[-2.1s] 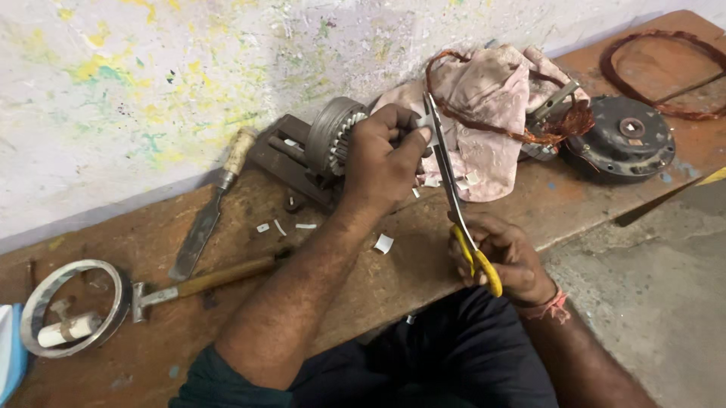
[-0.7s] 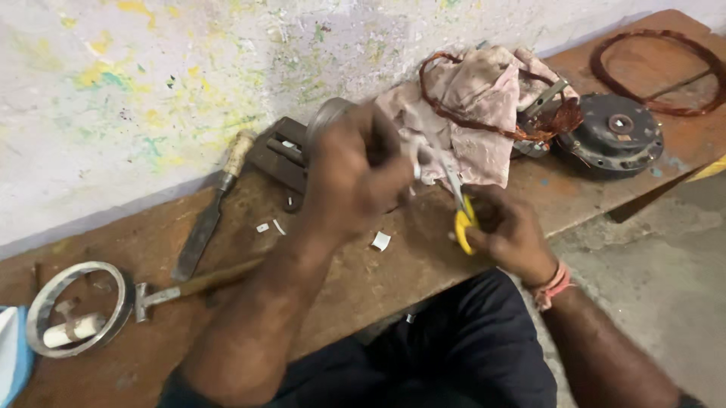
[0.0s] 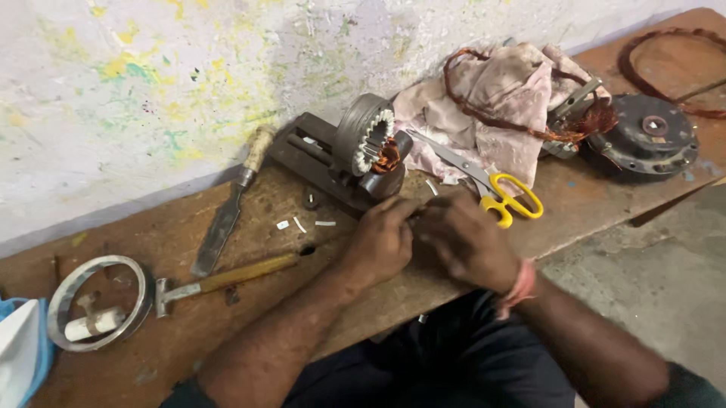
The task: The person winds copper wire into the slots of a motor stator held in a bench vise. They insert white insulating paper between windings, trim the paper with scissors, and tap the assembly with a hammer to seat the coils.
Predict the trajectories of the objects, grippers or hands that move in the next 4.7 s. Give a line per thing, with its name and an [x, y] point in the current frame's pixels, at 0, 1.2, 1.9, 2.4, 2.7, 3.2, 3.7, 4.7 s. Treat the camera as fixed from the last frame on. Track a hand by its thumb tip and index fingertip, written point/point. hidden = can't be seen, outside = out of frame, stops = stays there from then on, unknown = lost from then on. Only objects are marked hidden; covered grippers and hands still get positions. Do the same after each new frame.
left hand: [406, 221]/[418, 207] [421, 223]/[422, 219] [417, 224]/[412, 223] [415, 227]/[411, 226] [421, 226]/[412, 225] [419, 225]/[415, 222] [425, 232]/[421, 228] [420, 230]/[418, 218]
right hand: [432, 233]/[429, 216] [436, 229]/[436, 227] [432, 232]/[427, 216] [431, 233]/[427, 216] [431, 233]/[427, 216] [435, 234]/[429, 220] [443, 229]/[440, 230] [434, 230]/[431, 221]

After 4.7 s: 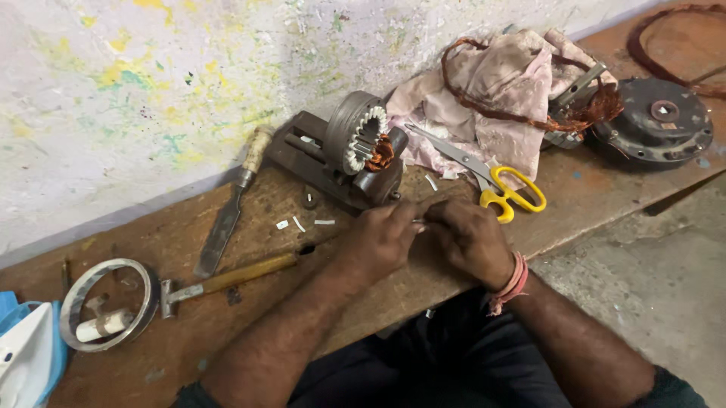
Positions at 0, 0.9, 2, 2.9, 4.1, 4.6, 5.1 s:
small white insulating paper piece: [419, 222] [429, 208] hidden [449, 165] [375, 151] stops
left hand: [419, 226]/[416, 214] [360, 193]/[309, 144] [359, 165]/[330, 129] stops
right hand: [434, 226]/[430, 217] [441, 215]/[442, 210] [411, 193]/[378, 147] [422, 169]/[415, 135] [414, 179]/[378, 156] [407, 176]/[375, 155] [416, 178]/[377, 153]

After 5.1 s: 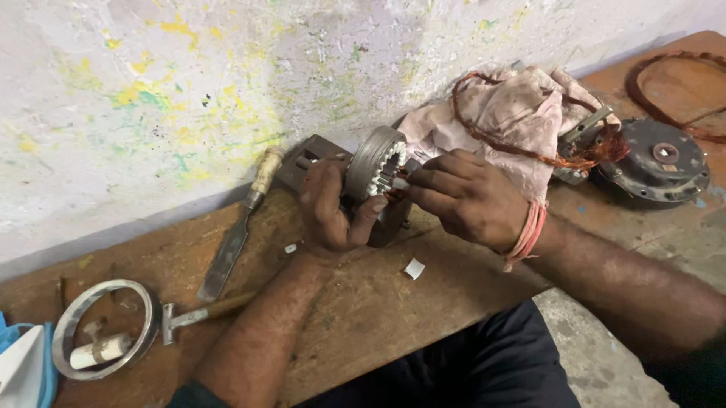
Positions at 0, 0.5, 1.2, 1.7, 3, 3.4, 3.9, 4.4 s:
right hand: [442, 211]/[406, 186] [435, 202]/[402, 182] [435, 201]/[415, 185] [430, 203]/[412, 187] [422, 205]/[412, 188] [412, 206]/[412, 192] [433, 198]/[400, 183] [418, 189]/[407, 178]

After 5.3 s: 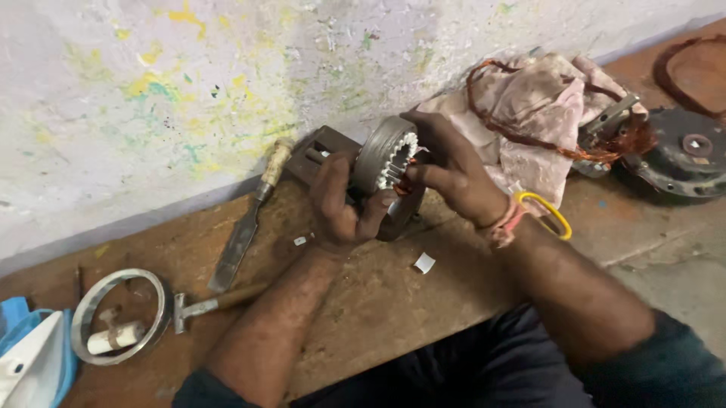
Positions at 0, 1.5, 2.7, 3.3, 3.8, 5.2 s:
yellow-handled scissors: hidden hidden [535, 187] [509, 196] [545, 190] [554, 180]
motor stator with copper winding: [386, 156] [371, 162] [385, 146] stops
left hand: [393, 191]/[363, 156] [329, 164]/[341, 151] [339, 150]/[358, 143] [340, 150]/[358, 143] [354, 185]/[349, 174] [380, 189]/[342, 140]
right hand: [417, 169]/[411, 120] [416, 187]/[397, 136] [534, 186]/[540, 174] [510, 221]/[515, 205] [530, 215]/[539, 200] [505, 201]/[499, 189]

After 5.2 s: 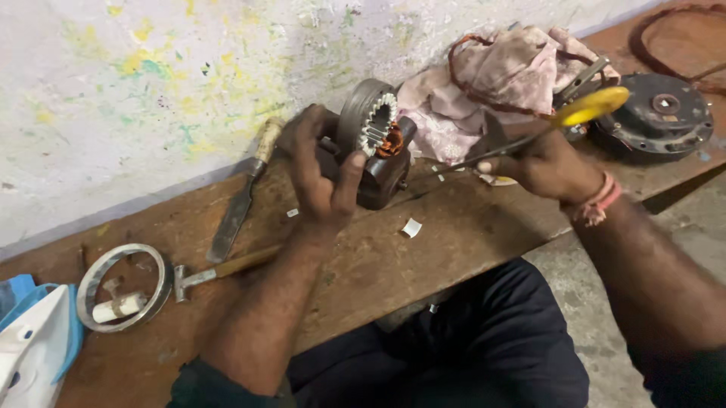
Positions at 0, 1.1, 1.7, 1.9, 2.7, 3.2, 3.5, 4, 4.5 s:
yellow-handled scissors: [522, 141] [476, 126] [420, 139] [420, 137] [372, 249] [478, 147] [486, 152] stops
left hand: [358, 155]/[318, 108] [357, 154]/[338, 114] [345, 86]/[341, 55] [353, 82]/[353, 55] [350, 81]/[357, 68] stops
right hand: [479, 166]/[474, 155] [449, 156]/[441, 148] [420, 145]/[421, 127] [413, 163]/[411, 130] [373, 271]/[364, 262] [468, 150]/[463, 102] [428, 185]/[429, 168] [395, 194]/[394, 176] [394, 198]/[394, 179]

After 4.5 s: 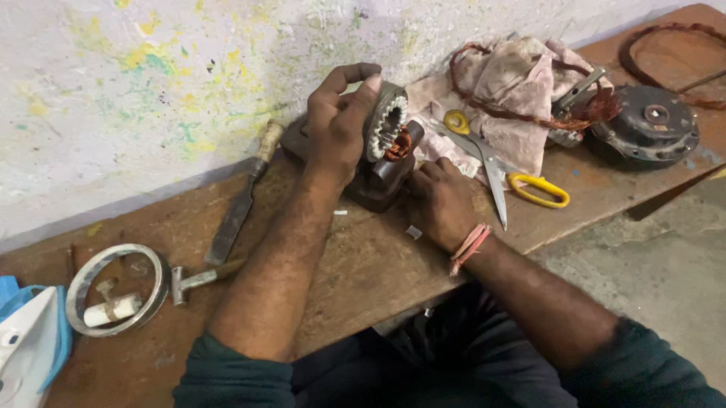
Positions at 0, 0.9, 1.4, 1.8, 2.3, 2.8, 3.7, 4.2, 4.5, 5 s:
motor stator with copper winding: [387, 122] [390, 123] [401, 112] [395, 138] [405, 231] [418, 236] stops
left hand: [375, 83]/[378, 73] [379, 78]/[380, 69] [399, 60]/[396, 59] [413, 123]/[406, 116] [411, 272]/[427, 259] [416, 250]/[409, 237] [400, 223]/[410, 205] [410, 212]/[408, 197] stops
right hand: [405, 203]/[405, 183] [410, 197]/[413, 187] [414, 199]/[414, 196] [420, 190]/[421, 179] [435, 170]/[438, 170] [429, 227]/[431, 207] [427, 220]/[424, 202] [426, 215]/[424, 194] [427, 224]/[417, 198] [431, 222]/[423, 199]

